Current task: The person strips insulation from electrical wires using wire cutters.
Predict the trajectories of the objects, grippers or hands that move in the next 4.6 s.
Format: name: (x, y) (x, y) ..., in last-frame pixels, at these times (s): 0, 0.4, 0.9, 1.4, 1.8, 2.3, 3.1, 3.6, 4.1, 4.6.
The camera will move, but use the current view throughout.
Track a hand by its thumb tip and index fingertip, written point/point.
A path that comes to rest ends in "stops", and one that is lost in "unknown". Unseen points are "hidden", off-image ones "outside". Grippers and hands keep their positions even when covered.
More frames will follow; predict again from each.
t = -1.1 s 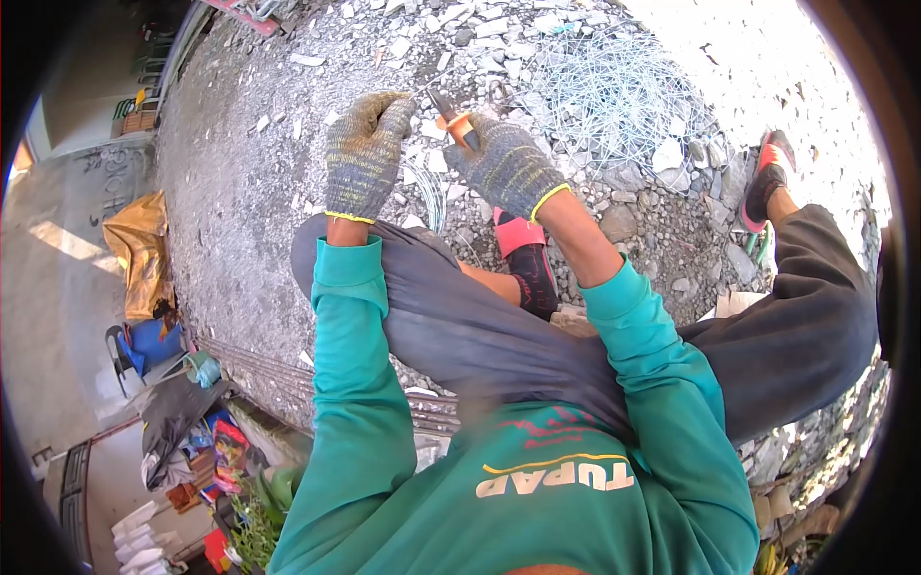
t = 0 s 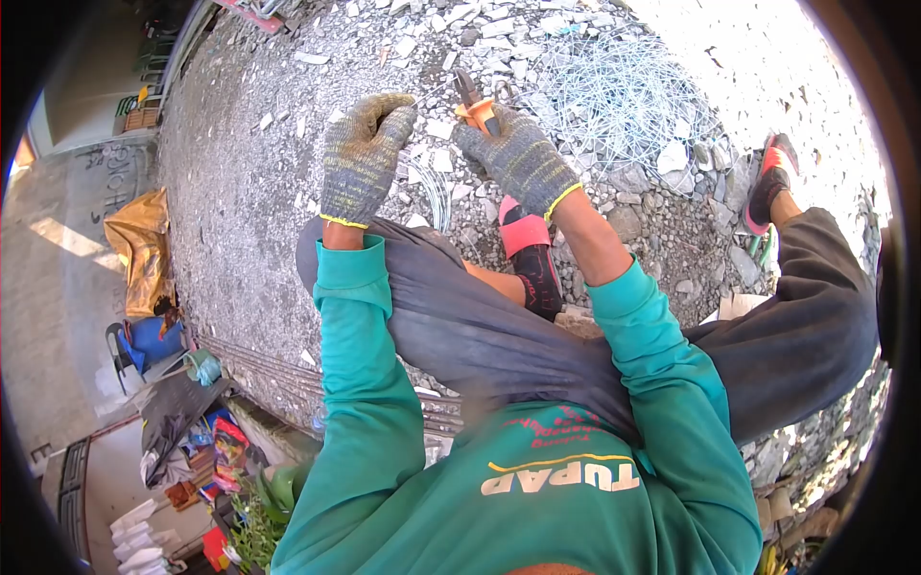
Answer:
orange-handled wire cutters: (478, 112) (459, 128) (447, 133) (509, 86) (535, 77) (456, 130) (500, 126) (488, 116) (491, 128) (496, 115)
thin white electrical wire: (420, 99) (425, 99) (418, 109) (406, 92) (399, 90) (434, 105) (478, 104) (467, 98) (464, 98) (423, 93)
left hand: (409, 112)/(410, 101) (414, 110)/(409, 101) (415, 116)/(407, 116) (388, 94)/(397, 93) (388, 95)/(391, 102) (427, 115)/(426, 109) (479, 111)/(476, 108) (461, 104)/(457, 98) (459, 110)/(457, 102) (420, 106)/(416, 88)
right hand: (453, 133)/(467, 130) (453, 149)/(464, 135) (446, 156)/(461, 149) (511, 84)/(473, 106) (513, 93)/(501, 98) (457, 154)/(464, 132) (476, 132)/(485, 125) (476, 127)/(482, 117) (478, 139)/(477, 148) (484, 143)/(482, 128)

